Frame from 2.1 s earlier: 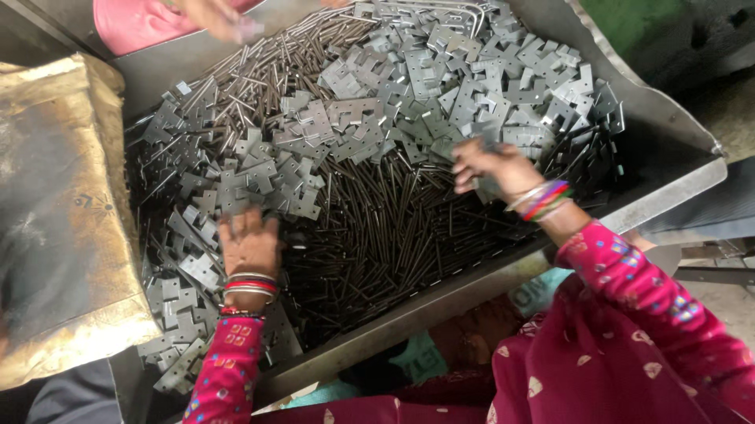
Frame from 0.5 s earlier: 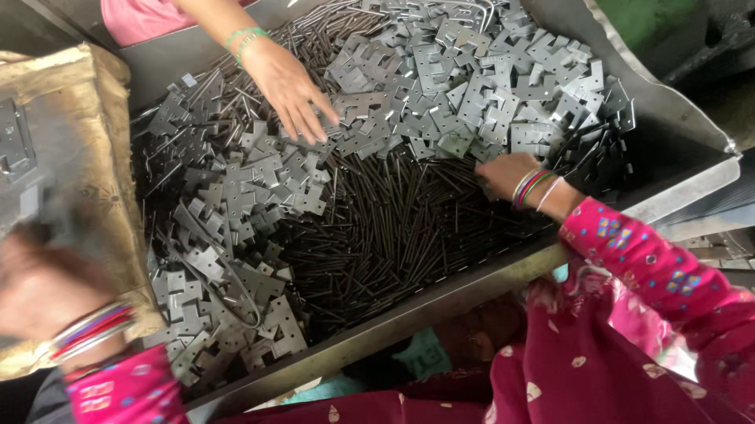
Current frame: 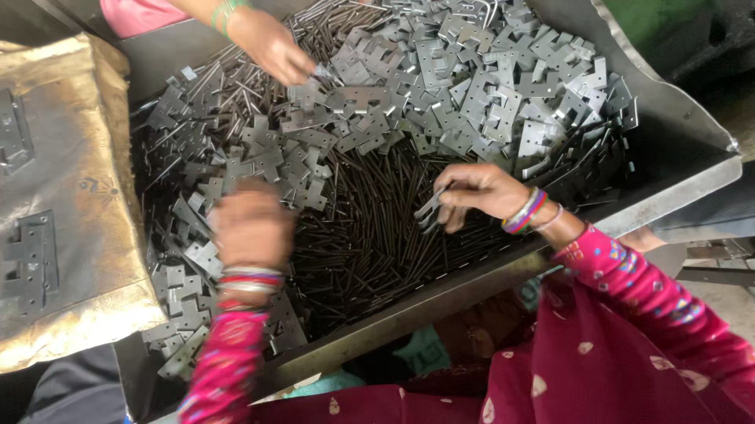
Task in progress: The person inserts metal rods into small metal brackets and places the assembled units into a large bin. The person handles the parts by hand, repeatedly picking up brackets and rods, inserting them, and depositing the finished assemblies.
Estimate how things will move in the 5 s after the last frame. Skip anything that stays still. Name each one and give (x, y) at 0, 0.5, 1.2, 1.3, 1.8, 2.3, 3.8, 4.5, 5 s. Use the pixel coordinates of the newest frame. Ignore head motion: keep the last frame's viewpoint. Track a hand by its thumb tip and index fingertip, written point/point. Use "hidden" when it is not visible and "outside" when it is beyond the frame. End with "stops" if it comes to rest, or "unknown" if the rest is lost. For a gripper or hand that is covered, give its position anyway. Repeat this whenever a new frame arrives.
notched metal bracket: (431, 212) (515, 157) (540, 133) (512, 179) (343, 228) hidden hidden hidden hidden
notched metal bracket: hidden hidden (300, 207) (318, 208) (338, 221) hidden hidden hidden hidden
straight metal rod: hidden hidden (481, 162) (495, 186) hidden hidden hidden hidden hidden
notched metal bracket: hidden hidden hidden hidden hidden hidden (277, 205) (245, 197) (38, 227)
notched metal bracket: hidden hidden hidden hidden hidden hidden (485, 174) (249, 195) (42, 225)
left hand: (274, 226)/(266, 205) (318, 198)/(315, 188) (295, 193)/(300, 189) (312, 199)/(319, 195) (324, 232)/(333, 216) unknown
right hand: (446, 197)/(438, 196) (500, 150)/(486, 148) (510, 130)/(505, 137) (501, 146)/(493, 152) (415, 242)/(409, 220) (485, 192)/(483, 189) (482, 169)/(463, 176) (529, 174)/(528, 170) (506, 177)/(493, 171)

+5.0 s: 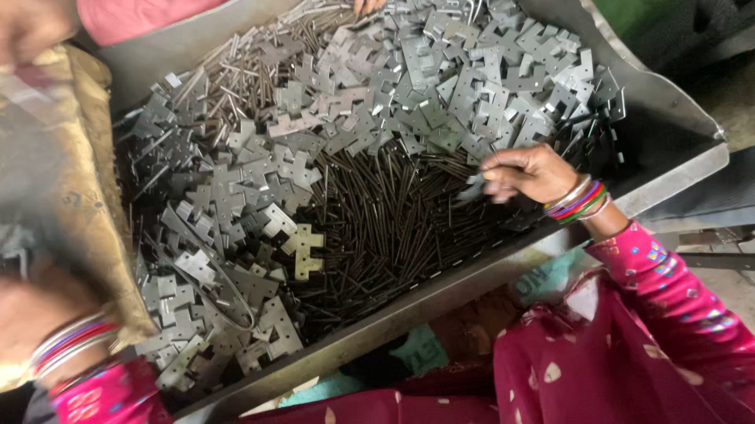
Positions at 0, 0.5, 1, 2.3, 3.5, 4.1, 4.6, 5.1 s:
notched metal bracket: (474, 188) (559, 131) (437, 223) (149, 182) hidden hidden hidden hidden
notched metal bracket: (304, 251) (310, 239) (335, 213) (143, 181) hidden hidden hidden hidden
notched metal bracket: (278, 221) (278, 221) (278, 221) (278, 221) (316, 219) (312, 223) (317, 226) (335, 225)
notched metal bracket: hidden hidden hidden hidden (466, 147) (408, 176) (414, 181) (457, 188)
left hand: (48, 274)/(21, 293) (314, 247)/(292, 231) (328, 227)/(320, 223) (144, 229)/(123, 200) (315, 227)/(309, 217) (306, 221)/(308, 223) (310, 223)/(314, 221) (328, 221)/(330, 210)
right hand: (493, 176)/(480, 169) (564, 121)/(542, 115) (453, 216)/(442, 211) (536, 185)/(519, 169) (467, 158)/(454, 145) (424, 178)/(412, 172) (434, 190)/(422, 175) (444, 154)/(430, 156)

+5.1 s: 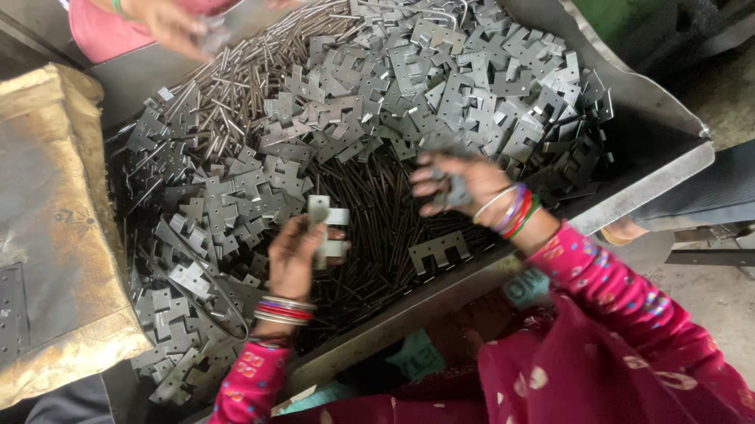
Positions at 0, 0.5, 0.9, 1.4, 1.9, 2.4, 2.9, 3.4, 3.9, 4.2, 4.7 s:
notched metal bracket: (327, 230) (344, 235) (304, 220) outside (5, 302) stops
notched metal bracket: (448, 188) (348, 228) (311, 214) outside (24, 286) stops
notched metal bracket: hidden (468, 176) (463, 175) (434, 175) (476, 158) (384, 222) (361, 269) (408, 226) (241, 209) outside outside
notched metal bracket: hidden hidden hidden hidden hidden hidden (272, 251) (322, 240) (237, 213) outside outside
notched metal bracket: (439, 251) (439, 251) (439, 251) (439, 251) (439, 251) (439, 251) (432, 253) (425, 256) (418, 258) (422, 261) (417, 252)
left hand: (321, 225)/(323, 214) (343, 247)/(344, 232) (297, 241)/(285, 214) (15, 291)/outside (260, 281)/(259, 267) (247, 270)/(256, 261) (261, 235)/(259, 232) (320, 235)/(321, 222) (236, 245)/(225, 216) outside (197, 273)/(201, 247)
right hand: (434, 156)/(421, 158) (425, 242)/(427, 221) (471, 203)/(470, 200) (448, 191)/(454, 183) (519, 126)/(503, 126) (383, 244)/(386, 236) (380, 274)/(370, 263) (394, 215)/(384, 221) (417, 254)/(413, 236) (435, 255)/(423, 242) (419, 265)/(415, 245)

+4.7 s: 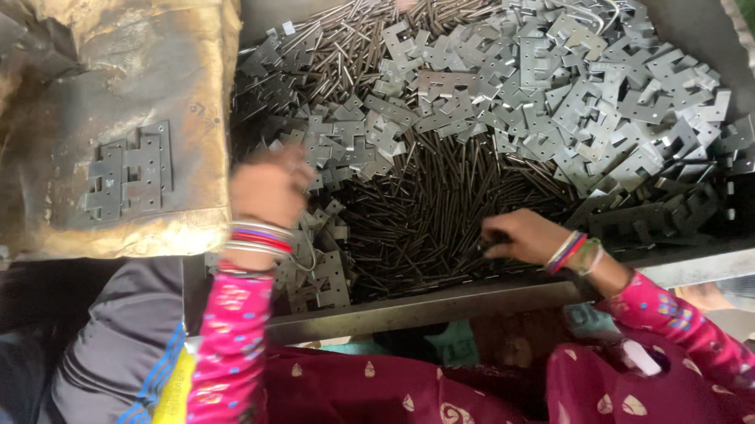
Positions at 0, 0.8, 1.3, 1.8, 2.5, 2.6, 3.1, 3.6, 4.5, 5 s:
notched metal bracket: (490, 244) (426, 245) (457, 235) (484, 195) (347, 132) (283, 113) (147, 166) hidden hidden hidden
notched metal bracket: hidden (408, 209) (385, 203) (434, 200) (344, 134) (279, 115) (134, 174) hidden hidden hidden
notched metal bracket: hidden hidden hidden hidden (562, 210) (546, 199) (519, 212) (554, 191) (530, 189) (418, 223)
notched metal bracket: hidden hidden hidden hidden hidden hidden hidden hidden (394, 204) (415, 221)
left hand: (288, 195)/(299, 173) (393, 204)/(378, 194) (372, 185)/(373, 176) (448, 217)/(436, 202) (331, 177)/(329, 135) (264, 158)/(267, 125) (220, 143)/(205, 139) (325, 203)/(323, 191) (386, 185)/(395, 193) (411, 232)/(412, 207)
right hand: (486, 257)/(488, 237) (444, 251)/(440, 242) (456, 251)/(451, 239) (473, 202)/(455, 205) (575, 204)/(574, 191) (566, 197)/(569, 189) (548, 200)/(538, 190) (539, 184)/(521, 179) (520, 175)/(505, 175) (428, 252)/(434, 218)

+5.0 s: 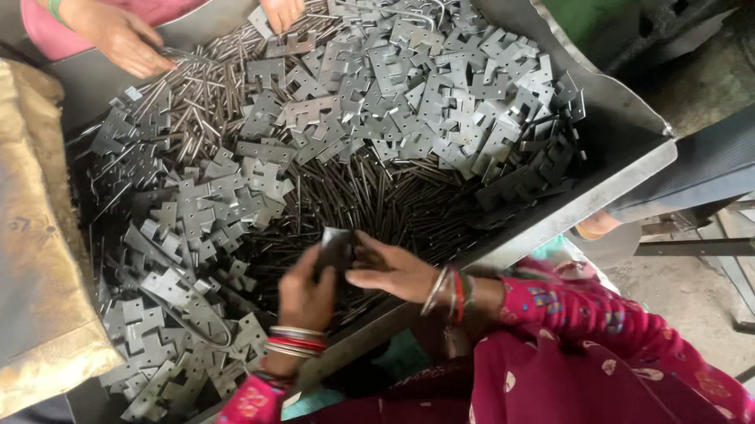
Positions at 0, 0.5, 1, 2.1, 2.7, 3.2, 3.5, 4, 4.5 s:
notched metal bracket: (340, 250) (3, 241) outside hidden hidden hidden hidden hidden hidden
notched metal bracket: (333, 250) outside outside hidden hidden hidden hidden hidden hidden
notched metal bracket: hidden hidden hidden (384, 266) (444, 173) (352, 231) (300, 201) outside (7, 278)
notched metal bracket: hidden hidden hidden (302, 243) (262, 206) (345, 235) (293, 204) outside outside
notched metal bracket: hidden hidden hidden (334, 257) (334, 257) (334, 257) (334, 257) (328, 259) (344, 270)
left hand: (332, 263)/(327, 237) (2, 271)/outside (275, 256)/(264, 247) (299, 238)/(294, 234) (252, 217)/(254, 200) (349, 252)/(341, 230) (289, 229)/(279, 203) outside (266, 268)/(265, 265)
right hand: (355, 277)/(358, 237) (517, 202)/(507, 185) (510, 203)/(505, 188) (392, 268)/(389, 262) (429, 172)/(417, 173) (360, 243)/(352, 228) (361, 247)/(343, 240) (367, 249)/(347, 240) (373, 235)/(363, 231)

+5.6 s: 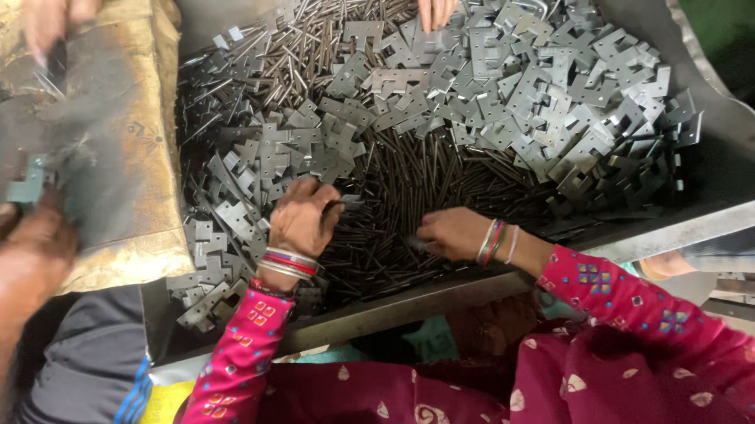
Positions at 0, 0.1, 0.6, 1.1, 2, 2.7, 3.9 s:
bent metal rod: (249, 228) (249, 228) (249, 228) (249, 228) (249, 228) (225, 188) (431, 160)
notched metal bracket: (418, 244) (431, 227) (434, 227) (431, 216) (82, 201) (82, 201) hidden
notched metal bracket: (347, 204) (340, 192) (317, 187) (415, 218) (68, 210) (68, 210) hidden
left hand: (338, 204)/(330, 197) (336, 193)/(325, 185) (317, 177)/(321, 173) (426, 233)/(410, 203) (183, 179)/(160, 171) (225, 178)/(227, 188) (441, 216)/(446, 220)
right hand: (434, 250)/(428, 238) (434, 246)/(431, 231) (431, 243)/(433, 229) (428, 188)/(408, 201) (427, 260)/(417, 251) (424, 265)/(418, 242) (427, 116)/(425, 131)

